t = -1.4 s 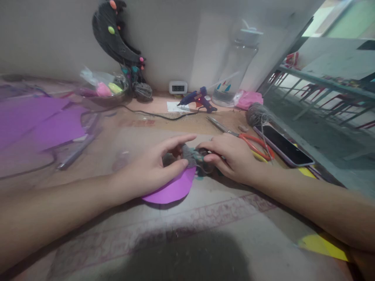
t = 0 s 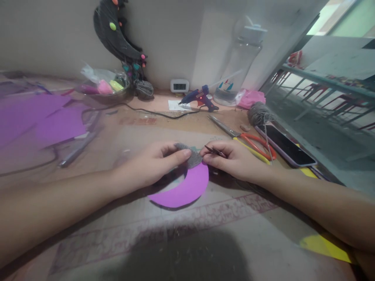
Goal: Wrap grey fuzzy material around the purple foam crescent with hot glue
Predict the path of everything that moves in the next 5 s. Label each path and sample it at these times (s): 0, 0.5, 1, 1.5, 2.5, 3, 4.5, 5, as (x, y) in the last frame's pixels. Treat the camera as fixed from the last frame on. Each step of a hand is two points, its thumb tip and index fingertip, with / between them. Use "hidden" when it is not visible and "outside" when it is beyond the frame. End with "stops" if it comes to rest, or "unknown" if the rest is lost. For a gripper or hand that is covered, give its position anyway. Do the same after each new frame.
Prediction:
small metal thread snips: (218, 153) (216, 156) (204, 162) (203, 161) (204, 162) (203, 163) (203, 163) (203, 160)
right hand: (200, 160)/(201, 164) (199, 165)/(205, 170) (202, 168)/(197, 156) (200, 167)/(197, 157) (202, 168)/(196, 155) (201, 169)/(195, 159) (200, 170)/(195, 159) (201, 165)/(196, 155)

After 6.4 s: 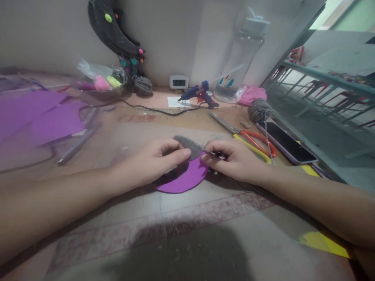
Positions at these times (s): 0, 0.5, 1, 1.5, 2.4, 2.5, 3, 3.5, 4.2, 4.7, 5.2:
small metal thread snips: (219, 156) (215, 154) (211, 169) (204, 162) (205, 158) stops
left hand: (192, 152)/(183, 165) (189, 146)/(181, 162) (188, 145)/(179, 161) (188, 145)/(178, 162) stops
right hand: (201, 161)/(206, 165) (202, 161)/(200, 153) (205, 187)/(197, 164) (200, 169)/(197, 157) (200, 165)/(199, 155) (200, 164)/(199, 155) (200, 165)/(197, 157) (199, 165)/(199, 156) (201, 164)/(199, 156) (200, 162)/(200, 156) (200, 166)/(200, 156)

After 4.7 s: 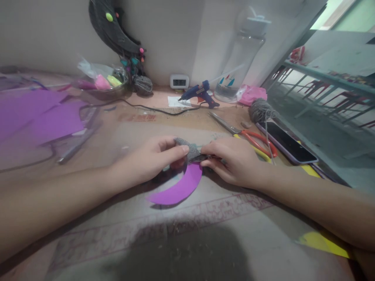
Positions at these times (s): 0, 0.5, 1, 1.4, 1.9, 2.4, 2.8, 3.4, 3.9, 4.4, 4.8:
purple foam crescent partly wrapped in grey yarn: (194, 169) (193, 169) (192, 168) (194, 170) (192, 168) (193, 166) (196, 168) (193, 162) (196, 163) (196, 162) (199, 160)
small metal thread snips: (206, 158) (204, 159) (203, 160) (204, 159) (203, 159) (203, 158) (205, 157) (206, 175) (207, 191) (216, 165) (224, 155)
left hand: (189, 148)/(182, 164) (188, 147)/(179, 164) (189, 148)/(179, 164) (189, 149)/(180, 164) (190, 149)/(180, 167) (190, 148)/(181, 166) (190, 147)/(180, 164) (186, 140)/(180, 157) (193, 159)/(183, 169) (191, 158)/(179, 171) (194, 156)/(183, 170)
right hand: (201, 162)/(200, 155) (200, 166)/(200, 156) (200, 164)/(199, 156) (201, 165)/(200, 157) (200, 163)/(200, 157) (200, 160)/(204, 159) (202, 163)/(202, 155) (199, 177)/(201, 166) (208, 175)/(203, 174) (201, 161)/(212, 165) (204, 156)/(216, 167)

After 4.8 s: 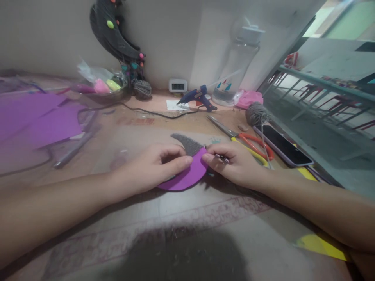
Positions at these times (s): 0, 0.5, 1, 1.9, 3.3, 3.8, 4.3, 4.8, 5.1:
purple foam crescent partly wrapped in grey yarn: (197, 164) (195, 165) (194, 167) (193, 170) (191, 172) (193, 171) stops
small metal thread snips: (221, 158) (220, 159) (216, 160) (201, 161) (199, 163) (200, 160) stops
left hand: (192, 160)/(181, 173) (188, 156)/(177, 174) (188, 150)/(181, 167) (188, 151)/(179, 169) (189, 152)/(179, 169) (189, 150)/(180, 169) stops
right hand: (202, 159)/(214, 170) (201, 161)/(214, 171) (198, 164)/(209, 168) (200, 165)/(197, 157) (199, 164)/(196, 159) (202, 166)/(197, 156) (198, 167)/(196, 157) (199, 166)/(199, 160) (200, 164)/(199, 157)

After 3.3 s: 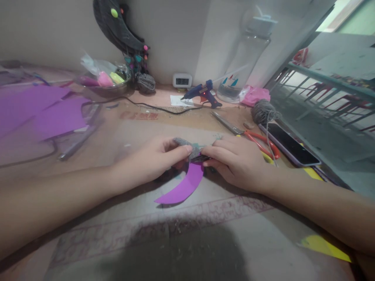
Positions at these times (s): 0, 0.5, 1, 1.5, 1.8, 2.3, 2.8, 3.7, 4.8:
purple foam crescent partly wrapped in grey yarn: (196, 168) (197, 167) (196, 167) (195, 165) (197, 165) (201, 160) (200, 160) (203, 162) (192, 171)
small metal thread snips: (203, 159) (205, 156) (204, 157) (202, 158) (205, 155) (219, 146) (222, 151) (220, 146) (199, 162)
left hand: (193, 148)/(183, 164) (194, 146)/(184, 165) (192, 146)/(183, 164) (193, 146)/(183, 164) (192, 145)/(183, 163) (193, 142)/(184, 160) (195, 153)/(188, 164) (197, 146)/(200, 140) (189, 149)/(197, 147)
right hand: (204, 160)/(200, 155) (207, 162)/(202, 153) (203, 164)/(201, 154) (203, 162)/(203, 156) (205, 160)/(204, 153) (205, 151)/(206, 154) (205, 154)/(210, 162) (205, 148)/(206, 154) (198, 171)/(199, 158)

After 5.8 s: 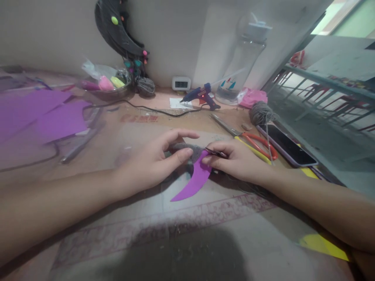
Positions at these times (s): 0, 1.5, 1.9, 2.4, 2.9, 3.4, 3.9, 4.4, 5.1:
small metal thread snips: (217, 153) (218, 150) (219, 148) (217, 149) (215, 142) (203, 158) stops
left hand: (193, 151)/(197, 136) (194, 159)/(191, 167) (196, 157)/(194, 164) (191, 155)/(195, 161) (189, 147)/(185, 160) (192, 150)/(187, 163) (192, 149)/(186, 163) stops
right hand: (200, 161)/(203, 167) (200, 158)/(214, 166) (201, 155)/(211, 164) (201, 157)/(212, 166) (211, 147)/(204, 141) (203, 165)/(198, 155) stops

